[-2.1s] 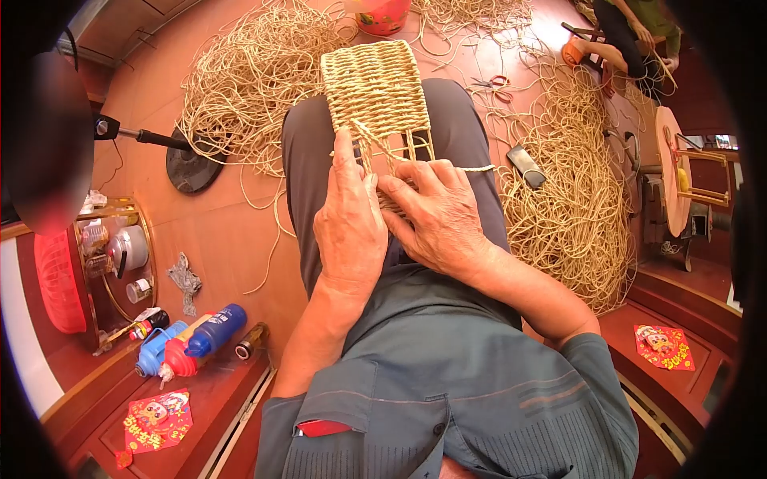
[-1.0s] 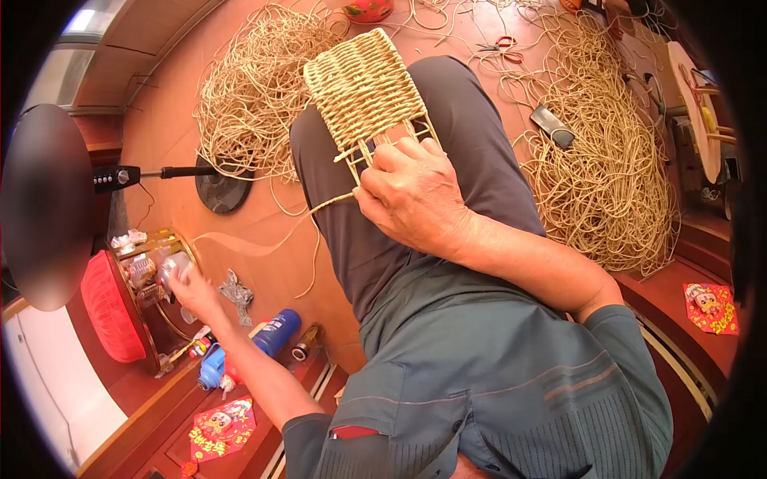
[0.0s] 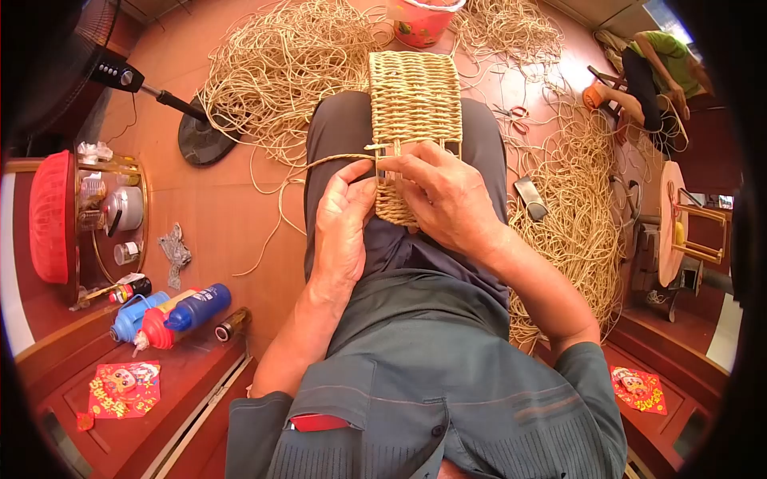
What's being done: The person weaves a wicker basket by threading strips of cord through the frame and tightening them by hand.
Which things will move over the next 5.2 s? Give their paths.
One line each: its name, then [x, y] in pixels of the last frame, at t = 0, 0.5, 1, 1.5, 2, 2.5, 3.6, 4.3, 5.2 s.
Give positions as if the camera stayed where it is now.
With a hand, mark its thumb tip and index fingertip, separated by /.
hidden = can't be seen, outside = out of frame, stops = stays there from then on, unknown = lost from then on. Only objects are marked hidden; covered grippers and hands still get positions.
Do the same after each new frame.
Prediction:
strand of straw cord: [330, 158] [327, 159] [492, 119] [414, 167] [366, 109] [413, 184] [409, 100] [450, 104] [451, 145]
left hand: [373, 179]/[370, 162] [381, 186]/[369, 170] [375, 177]/[373, 180] [367, 173]/[374, 176] [369, 174]/[392, 171] [392, 188]/[390, 180] [416, 195]/[410, 183] [414, 199]/[410, 181] [438, 202]/[453, 172]
right hand: [404, 181]/[394, 167] [391, 188]/[397, 181] [638, 88]/[614, 90] [431, 174]/[423, 168] [402, 184]/[406, 174] [438, 191]/[452, 184] [425, 180]/[420, 121] [439, 179]/[452, 147] [467, 167]/[469, 138]

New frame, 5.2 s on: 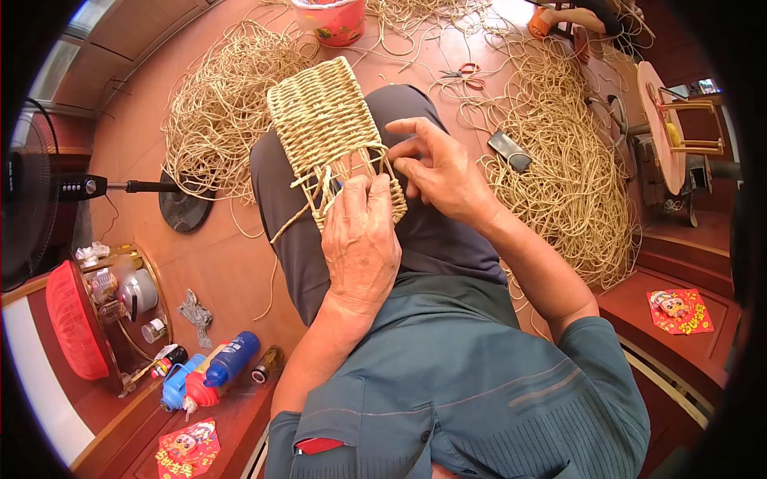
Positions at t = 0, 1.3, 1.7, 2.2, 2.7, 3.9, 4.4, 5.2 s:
strand of straw cord: [374, 146] [394, 173] [443, 146] [437, 143] [425, 132] [398, 137] [385, 119] [396, 113]
left hand: [379, 210]/[382, 175] [374, 209]/[383, 185] [415, 179]/[409, 172] [379, 182]/[369, 180] [373, 182]/[365, 178] [372, 194]/[363, 200] [373, 187]/[365, 157] [383, 199]/[392, 149]
right hand: [397, 162]/[391, 131] [412, 158]/[407, 138] [478, 134]/[479, 120] [521, 125]/[522, 116] [384, 177]/[388, 167] [398, 179]/[394, 164] [384, 180]/[394, 167] [396, 169]/[386, 144]

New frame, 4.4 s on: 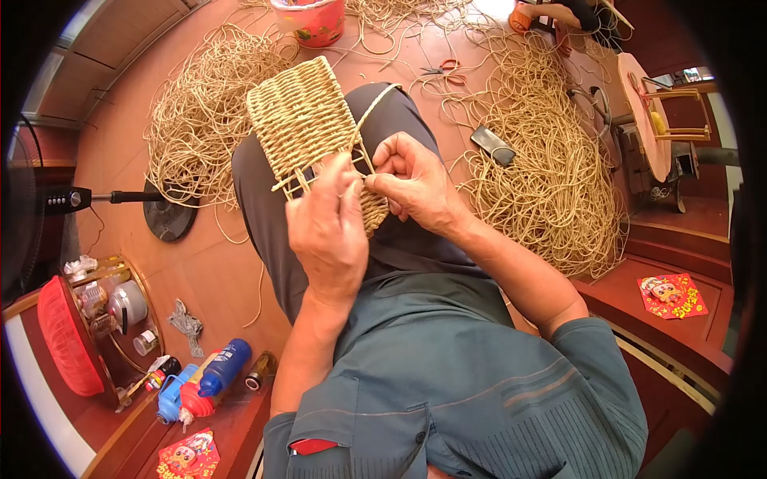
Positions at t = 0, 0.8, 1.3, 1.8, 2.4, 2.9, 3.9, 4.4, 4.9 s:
strand of straw cord: [366, 117] [377, 110] [348, 116] [343, 130] [410, 134] [445, 146] [325, 103] [384, 124] [378, 126]
left hand: [356, 187]/[346, 156] [366, 199]/[374, 147] [343, 198]/[356, 165] [352, 205]/[365, 175] [373, 189]/[373, 168] [363, 179]/[355, 179] [341, 176]/[335, 182] [354, 167]/[353, 158] [346, 186]/[317, 130]
right hand: [367, 179]/[377, 166] [378, 167]/[367, 142] [383, 165]/[380, 148] [382, 167]/[378, 148] [455, 107]/[459, 114] [522, 76]/[514, 53] [378, 196]/[365, 168] [363, 215]/[361, 171] [363, 212]/[358, 178]

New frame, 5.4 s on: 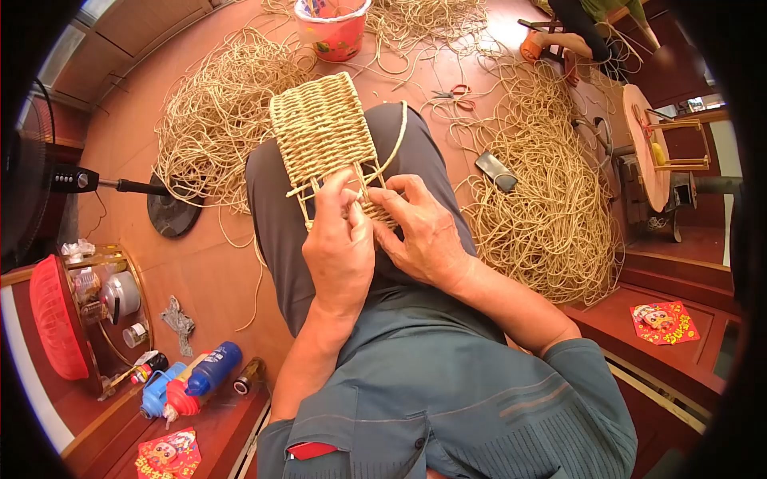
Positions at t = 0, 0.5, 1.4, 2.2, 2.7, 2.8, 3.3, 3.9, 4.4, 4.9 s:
woven wicker basket: [326, 139] [325, 149] [323, 153] [323, 154] [320, 152] [321, 150] [322, 147] [323, 149] [322, 153] [317, 153]
strand of straw cord: [395, 146] [277, 173] [332, 144] [325, 153] [284, 207] [281, 213] [269, 231] [267, 202] [254, 192] [261, 202]
left hand: [358, 207]/[341, 172] [232, 188]/[234, 172] [308, 209]/[277, 183] [301, 209]/[302, 182] [271, 220]/[257, 194] [256, 227]/[249, 200] [188, 260]/[186, 253] [308, 224]/[309, 209] [298, 220]/[298, 204] [311, 222]/[302, 209]
right hand: [374, 226]/[373, 194] [356, 238]/[341, 208] [336, 249]/[332, 214] [333, 249]/[335, 211] [328, 245]/[325, 217] [324, 240]/[321, 219] [308, 220]/[324, 222] [325, 214]/[322, 209] [323, 214]/[312, 206] [310, 231]/[325, 230]

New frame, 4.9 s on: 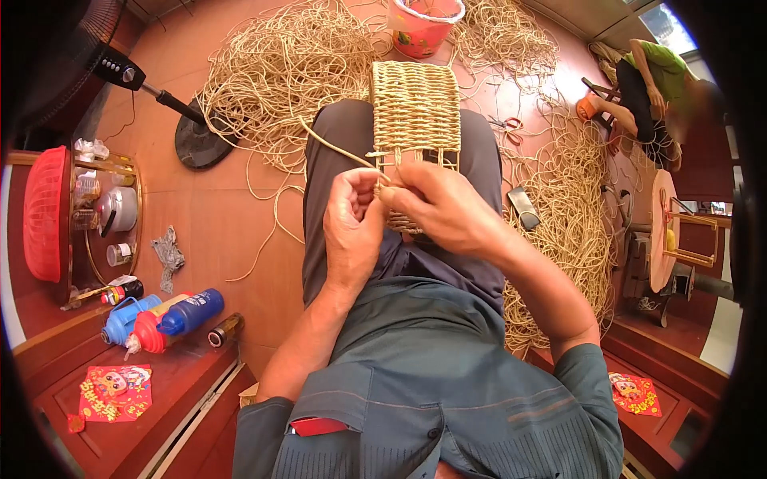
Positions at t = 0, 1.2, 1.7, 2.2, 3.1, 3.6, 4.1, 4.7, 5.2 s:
strand of straw cord: [342, 151] [361, 116] [402, 183] [451, 168] [492, 159] [465, 118] [417, 110] [357, 173] [410, 169]
left hand: [383, 188]/[377, 173] [369, 179]/[389, 171] [386, 185]/[381, 175] [395, 188]/[401, 178] [410, 196]/[415, 184] [423, 214]/[423, 197] [414, 207]/[411, 179] [408, 207]/[409, 179] [418, 203]/[420, 174]
right hand: [387, 195]/[397, 200] [401, 187]/[406, 180] [417, 201]/[438, 195] [483, 182]/[501, 176] [448, 180]/[446, 136] [432, 190]/[435, 127] [430, 178]/[449, 122] [428, 186]/[450, 155] [450, 178]/[454, 169]

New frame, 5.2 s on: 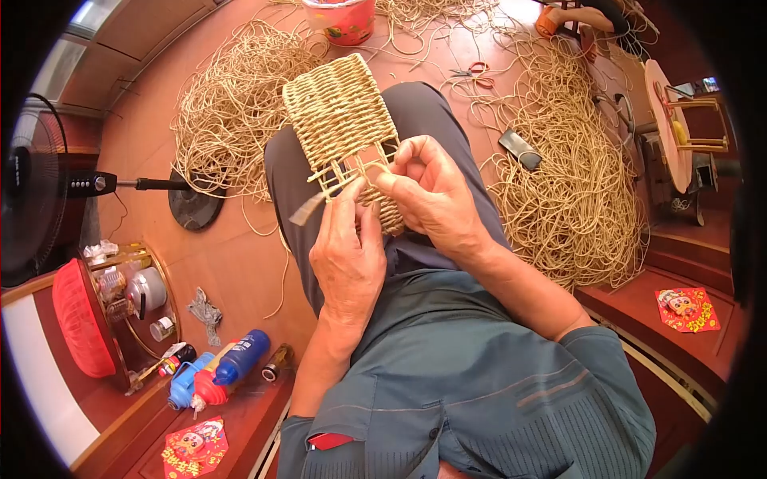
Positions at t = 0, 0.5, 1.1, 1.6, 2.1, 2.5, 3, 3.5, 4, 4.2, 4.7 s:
strand of straw cord: [348, 180] [428, 143] [359, 122] [339, 149] [352, 167] [373, 163] [454, 145] [327, 175] [388, 172] [389, 162] [401, 153]
left hand: [372, 207]/[362, 178] [403, 206]/[394, 168] [414, 207]/[400, 163] [417, 197]/[403, 162] [396, 193]/[391, 162] [397, 191]/[392, 163] [410, 168]/[403, 167] [377, 172]/[373, 167] [392, 176]/[395, 164] [391, 174]/[393, 160] [391, 162]/[387, 152]
right hand: [387, 174]/[392, 160] [450, 101]/[448, 98] [417, 109]/[411, 87] [414, 154]/[384, 112] [413, 156]/[413, 120] [429, 145]/[418, 134] [511, 94]/[499, 79] [399, 167]/[396, 119] [401, 161]/[378, 122] [411, 163]/[380, 128] [417, 147]/[406, 108]

